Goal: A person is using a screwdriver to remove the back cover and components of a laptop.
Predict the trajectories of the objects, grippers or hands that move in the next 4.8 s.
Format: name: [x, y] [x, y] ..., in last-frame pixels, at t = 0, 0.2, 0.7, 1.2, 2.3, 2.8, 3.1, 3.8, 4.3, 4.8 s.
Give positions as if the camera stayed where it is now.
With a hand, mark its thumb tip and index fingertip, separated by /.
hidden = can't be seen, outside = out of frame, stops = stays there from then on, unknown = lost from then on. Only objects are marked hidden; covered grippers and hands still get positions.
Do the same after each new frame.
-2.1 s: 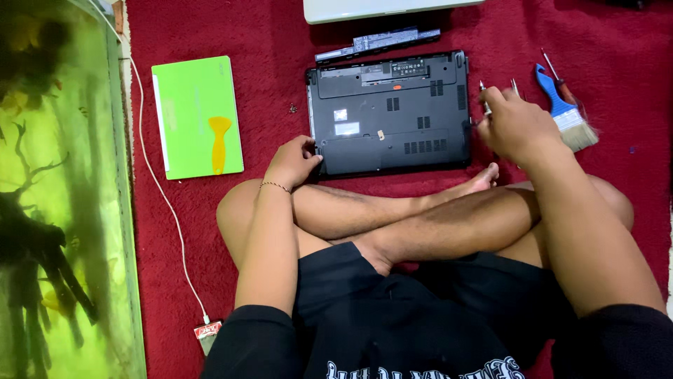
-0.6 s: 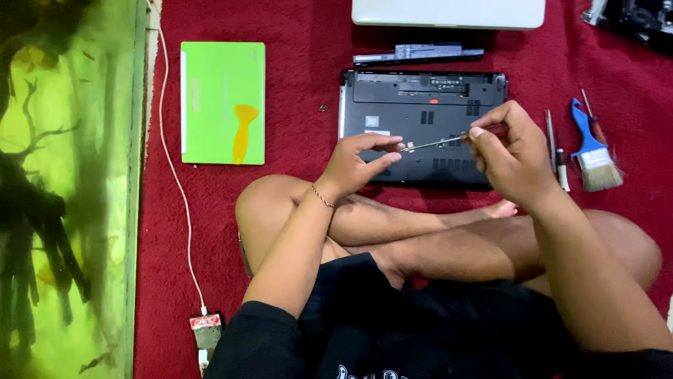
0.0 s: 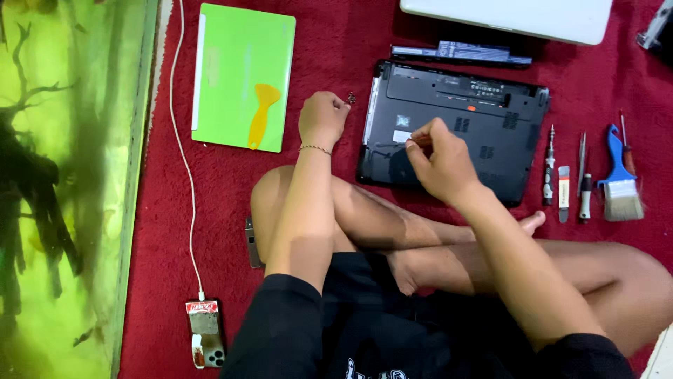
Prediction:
red-handled screwdriver: [406, 145] [395, 146] hidden hidden hidden hidden hidden hidden [379, 146] hidden
left hand: [346, 106]/[345, 108] [347, 111]/[344, 113] [346, 107]/[343, 108] [344, 114]/[340, 111] [359, 158]/[358, 154] [361, 155]/[362, 149] [360, 153]/[362, 149] [364, 155]/[366, 146] stops
right hand: [409, 146]/[415, 139] [397, 151]/[403, 145] [374, 155]/[375, 153] [375, 155]/[368, 158] [372, 152]/[372, 138] [372, 162]/[368, 140] [371, 160]/[374, 141] [374, 157]/[374, 144] [379, 151]/[383, 145] [381, 147]/[384, 140]

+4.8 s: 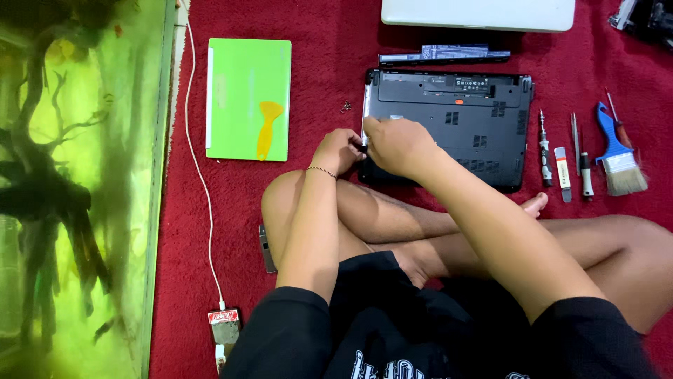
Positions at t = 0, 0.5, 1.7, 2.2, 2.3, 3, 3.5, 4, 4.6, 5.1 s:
red-handled screwdriver: hidden hidden [375, 128] [373, 133] [373, 133] [416, 120] [387, 174] hidden hidden hidden
left hand: [364, 158]/[364, 147] [363, 158]/[363, 150] [364, 156]/[366, 145] [362, 158]/[362, 146] [361, 157]/[364, 145] [348, 117]/[349, 113] [347, 121]/[345, 109] [359, 163]/[360, 164] [358, 164]/[361, 162] [356, 157]/[357, 158]
right hand: [374, 143]/[377, 137] [371, 137]/[372, 134] [376, 133]/[383, 130] [374, 136]/[380, 131] [375, 136]/[382, 132] [414, 126]/[416, 120] [391, 179]/[395, 173] [381, 184]/[383, 180] [370, 176]/[370, 179] [368, 179]/[363, 174]

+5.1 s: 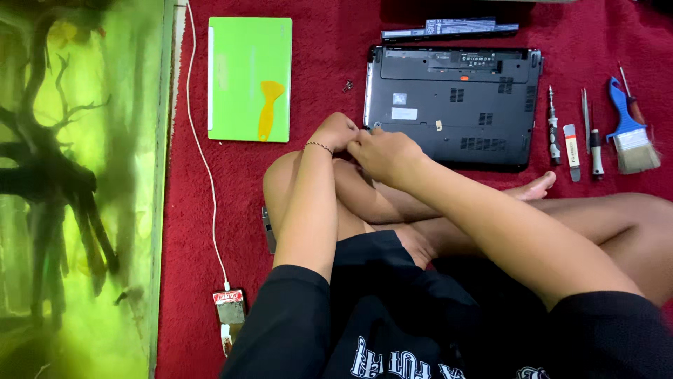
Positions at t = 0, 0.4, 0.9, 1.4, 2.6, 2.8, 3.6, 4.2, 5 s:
red-handled screwdriver: hidden hidden hidden hidden hidden hidden [426, 119] [456, 152] [446, 157]
left hand: [357, 137]/[358, 139] [359, 144]/[364, 142] [358, 144]/[363, 141] [359, 142]/[363, 141] [361, 136]/[360, 139] [366, 139]/[361, 141] [382, 131]/[385, 125] [343, 95]/[342, 93] [341, 90]/[342, 81]
right hand: [368, 156]/[363, 152] [368, 151]/[362, 142] [371, 145]/[364, 138] [374, 147]/[369, 137] [379, 154]/[367, 138] [377, 150]/[379, 141] [443, 119]/[437, 113] [463, 158]/[463, 148] [453, 162]/[457, 158]

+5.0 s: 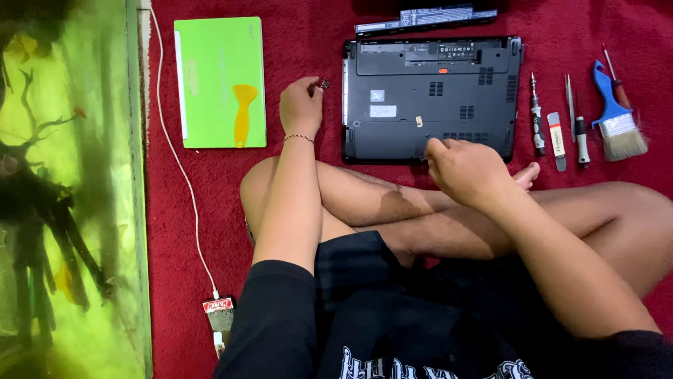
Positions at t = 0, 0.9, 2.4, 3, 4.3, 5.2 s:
left hand: [317, 91]/[318, 82] [387, 159]/[388, 144] [394, 162]/[394, 146] [393, 160]/[394, 145] [396, 162]/[403, 143] [427, 158]/[424, 155]
right hand: [434, 164]/[438, 158] [425, 158]/[424, 157] [423, 152]/[426, 156] [426, 163]/[424, 155] [419, 157]/[406, 159] [422, 161]/[423, 154]

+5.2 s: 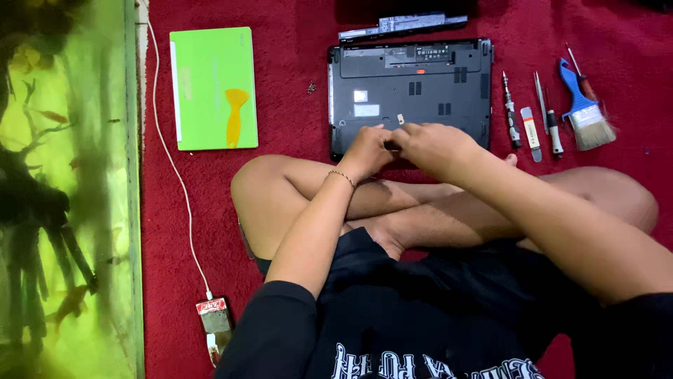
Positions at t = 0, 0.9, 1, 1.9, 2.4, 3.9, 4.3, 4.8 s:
red-handled screwdriver: hidden hidden hidden hidden hidden [420, 144] [415, 148] [408, 151]
left hand: [410, 150]/[406, 148] [415, 150]/[413, 139] [407, 158]/[406, 153] [408, 156]/[400, 146] [390, 152]/[390, 122] [392, 161]/[395, 135] stops
right hand: [403, 151]/[405, 144] [413, 142]/[405, 138] [414, 147]/[409, 145] [407, 145]/[409, 134] [410, 151]/[399, 133] [418, 152]/[422, 142] [415, 156]/[416, 146] [411, 154]/[418, 150]

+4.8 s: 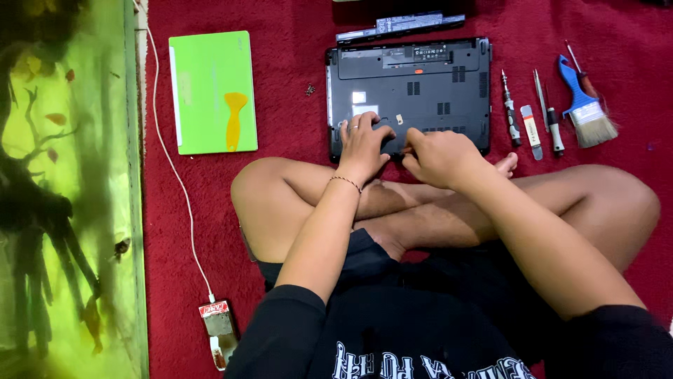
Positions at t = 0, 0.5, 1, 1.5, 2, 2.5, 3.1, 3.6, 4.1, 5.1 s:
red-handled screwdriver: [406, 151] [407, 147] [408, 144] [410, 140] [442, 129] [512, 137] [503, 143] [504, 145] hidden hidden
left hand: [387, 159]/[391, 139] [388, 158]/[389, 138] [388, 158]/[390, 139] [391, 158]/[391, 142] [388, 131]/[389, 137] [316, 98]/[313, 108] [316, 97]/[311, 104] [330, 92]/[323, 101] [374, 124]/[363, 123] [380, 164]/[386, 119]
right hand: [409, 154]/[415, 149] [404, 147]/[414, 147] [405, 150]/[414, 146] [415, 139]/[421, 139] [449, 136]/[454, 125] [521, 139]/[530, 134] [510, 143]/[513, 138] [509, 148]/[521, 146] [496, 173]/[497, 151] [507, 140]/[517, 135]

